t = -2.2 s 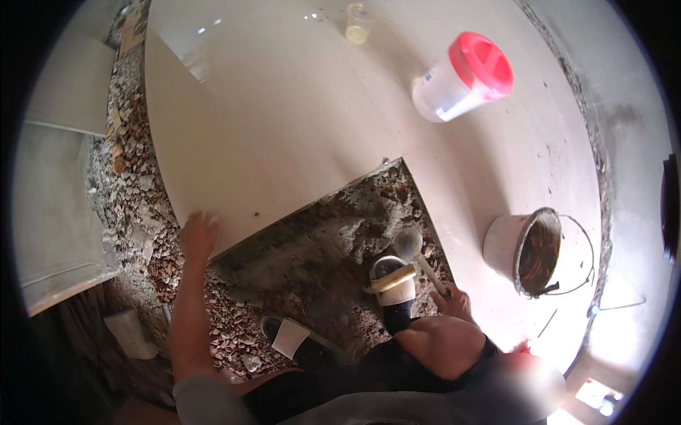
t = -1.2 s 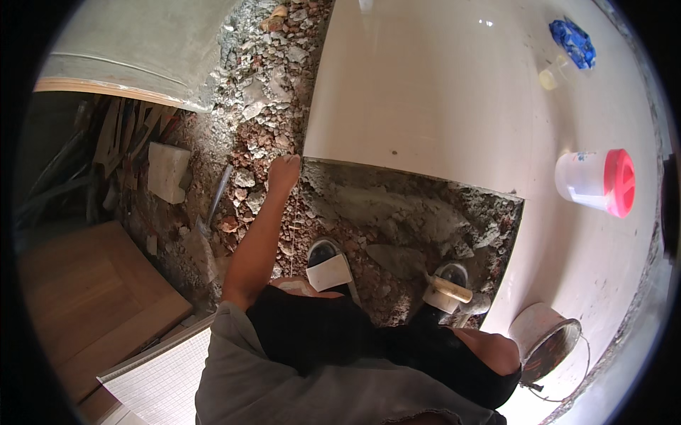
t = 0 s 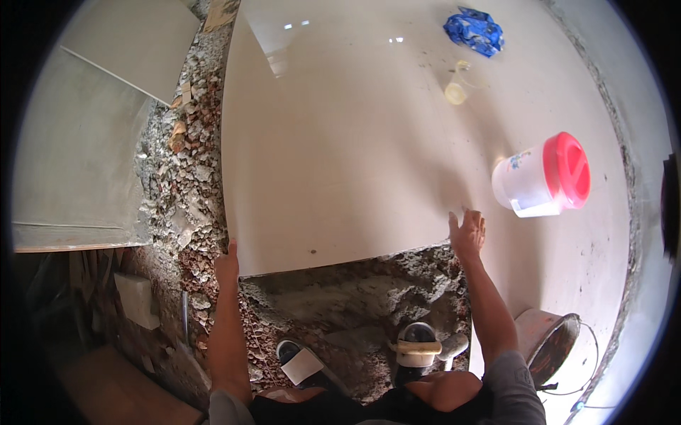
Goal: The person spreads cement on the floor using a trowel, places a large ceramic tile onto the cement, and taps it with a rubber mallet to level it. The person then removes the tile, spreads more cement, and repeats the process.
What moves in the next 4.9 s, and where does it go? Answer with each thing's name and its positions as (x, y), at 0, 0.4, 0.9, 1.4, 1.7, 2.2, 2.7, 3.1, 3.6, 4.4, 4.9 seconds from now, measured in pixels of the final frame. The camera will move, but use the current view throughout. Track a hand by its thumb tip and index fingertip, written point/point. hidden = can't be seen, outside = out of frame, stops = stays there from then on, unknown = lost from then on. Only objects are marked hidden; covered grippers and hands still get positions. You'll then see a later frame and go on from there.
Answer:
large cream ceramic tile: (335, 138) (330, 154) (326, 162) (308, 196) (304, 173) (275, 150) (92, 272) (84, 286) (105, 257) (115, 274) (144, 301)
wooden-handled trowel: (381, 344) (381, 344) (381, 344) (381, 344) (381, 344) (381, 344) (381, 344) (381, 344) (381, 344) (380, 339) (431, 312)
left hand: (234, 240)/(231, 262) (220, 239)/(227, 264) (206, 237)/(215, 259) (193, 297)/(209, 304) (209, 293)/(226, 297) (205, 286)/(217, 288) (107, 379)/(99, 356) (93, 365)/(102, 357) (88, 366)/(89, 358) (104, 350)/(82, 343) (157, 319)/(141, 308)
right hand: (452, 216)/(465, 209) (451, 196)/(462, 195) (464, 159)/(466, 166) (479, 164)/(453, 190) (456, 102)/(446, 154) (40, 147)/(80, 137) unknown

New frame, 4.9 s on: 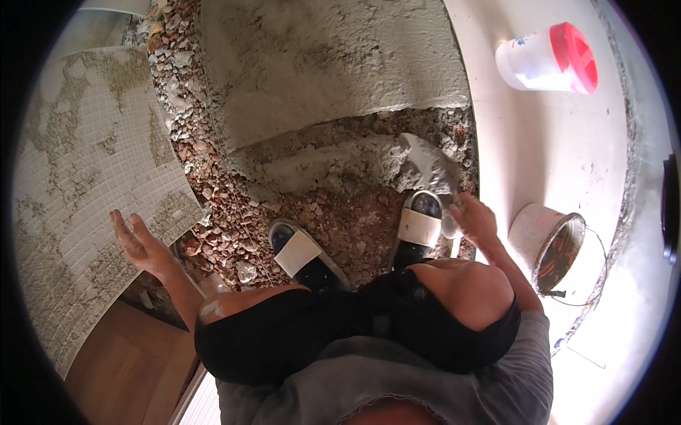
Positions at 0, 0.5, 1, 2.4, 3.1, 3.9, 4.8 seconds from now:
wooden-handled trowel: (439, 178) (417, 188) (372, 191) (259, 87) (294, 86) (286, 78) (331, 183)
small rubble stone: hidden hidden hidden hidden (207, 85) (177, 141) hidden
left hand: (131, 216)/(116, 212) (159, 207)/(144, 201) (204, 193)/(193, 188) (209, 91)/(199, 82) (206, 92)/(197, 78) (183, 141)/(170, 141) (288, 198)/(266, 179)
right hand: (452, 208)/(460, 205) (430, 215)/(441, 212) (404, 208)/(408, 196) (291, 70)/(320, 72) (335, 85)/(358, 85) (322, 80)/(348, 85) (357, 207)/(372, 201)

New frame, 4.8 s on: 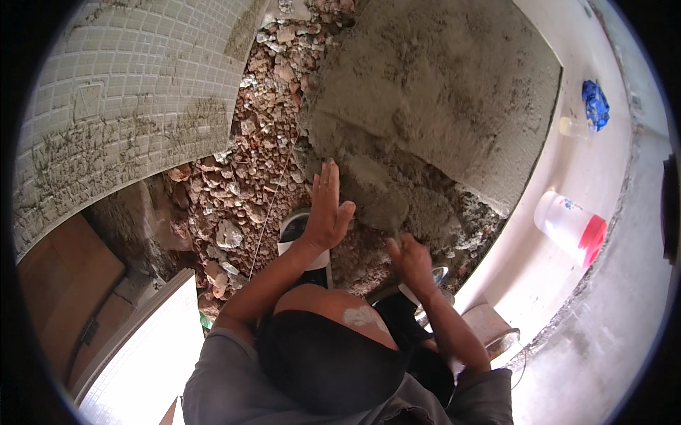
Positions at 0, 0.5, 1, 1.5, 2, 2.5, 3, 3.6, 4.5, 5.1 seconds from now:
wooden-handled trowel: (388, 212) (407, 136) (418, 72) (385, 42) (416, 61) (401, 122) (447, 46) (487, 161) (372, 236) (463, 179)
left hand: (353, 205)/(330, 164) (306, 148)/(285, 128) (294, 155)/(293, 150) (295, 158)/(293, 150) (293, 157)/(293, 151) (295, 157)/(295, 151) (291, 162)/(291, 158) (270, 155)/(269, 148) (332, 157)/(323, 135) (304, 27)/(289, 13)
right hand: (389, 243)/(400, 244) (398, 190)/(400, 187) (424, 87)/(417, 100) (407, 40)/(430, 52) (431, 69)/(437, 85) (423, 128)/(438, 136) (462, 64)/(471, 73) (486, 190)/(494, 201) (375, 268)/(377, 276) (456, 200)/(446, 206)

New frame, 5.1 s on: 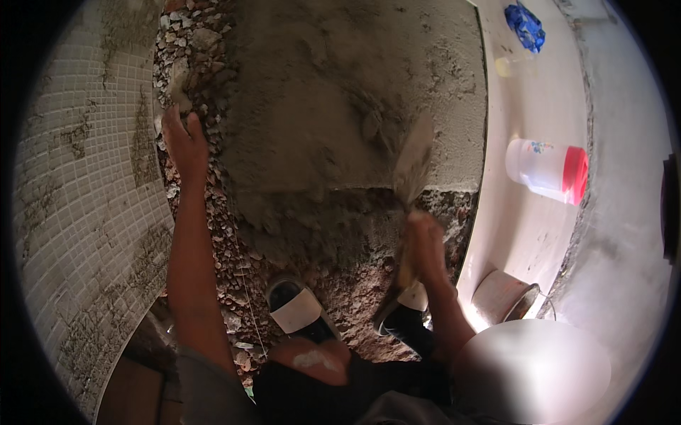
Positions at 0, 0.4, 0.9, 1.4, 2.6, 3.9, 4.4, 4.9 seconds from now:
wooden-handled trowel: (411, 186) (305, 70) (364, 13) (304, 30) (327, 15) (506, 306) (458, 259) (469, 232)
left hand: (193, 114)/(175, 104) (200, 116)/(178, 106) (203, 120)/(183, 109) (204, 121)/(185, 110) (204, 122)/(185, 111) (177, 95)/(162, 90) (189, 175)/(164, 144) (241, 294)/(224, 272)
right hand: (410, 212)/(404, 219) (298, 90)/(292, 105) (376, 21)/(387, 36) (322, 42)/(347, 57) (356, 15)/(370, 18) (496, 337)/(492, 338) (463, 292)/(465, 289) (460, 261)/(461, 263)

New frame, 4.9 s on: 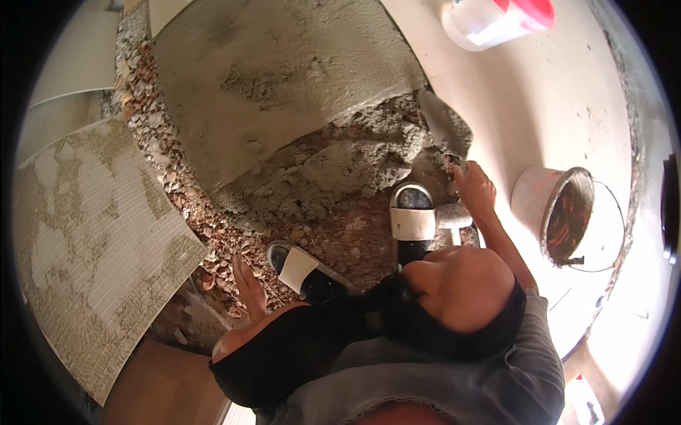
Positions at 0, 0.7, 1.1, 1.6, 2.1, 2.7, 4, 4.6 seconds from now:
wooden-handled trowel: (449, 133) (391, 167) (376, 156) (333, 7) outside (354, 79) (363, 183) (316, 220)
left hand: (241, 265)/(234, 254) (233, 256)/(227, 247) (232, 258)/(226, 250) (236, 282)/(232, 276) (239, 289)/(236, 284) (235, 281)/(233, 275) (332, 209)/(310, 180) (282, 215)/(262, 194)
right hand: (453, 170)/(462, 173) (419, 185)/(424, 175) (407, 164)/(414, 171) (353, 17)/(376, 21) outside (368, 90)/(382, 106) (369, 218)/(385, 215) (326, 246)/(340, 241)

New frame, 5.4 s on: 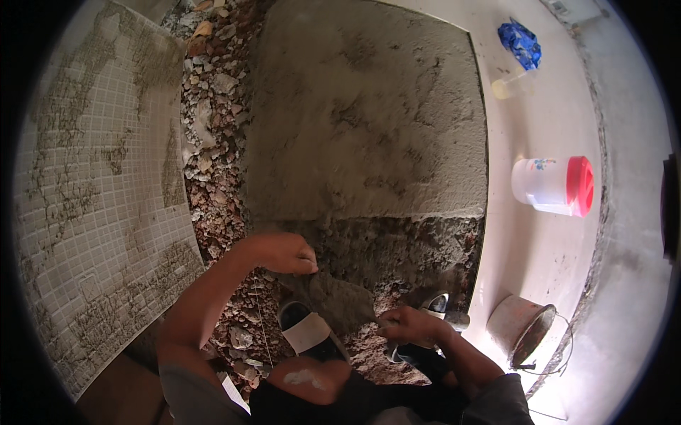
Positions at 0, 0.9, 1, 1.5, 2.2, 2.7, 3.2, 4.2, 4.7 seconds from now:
wooden-handled trowel: (346, 304) (440, 129) (435, 136) (376, 63) (387, 71) outside (261, 245) (269, 289) outside
left hand: (316, 270)/(310, 270) (211, 158)/(211, 154) (216, 143)/(214, 139) (235, 116)/(211, 104) (237, 119)/(212, 108) (241, 117)/(214, 106) (259, 258)/(268, 251) (358, 422)/outside (357, 419)/outside
right hand: (380, 333)/(383, 332) (445, 172)/(451, 176) (442, 174)/(451, 177) (402, 73)/(414, 77) (398, 86)/(414, 93) (408, 17)/(419, 19) (263, 249)/(266, 241) (325, 269)/(307, 264) outside

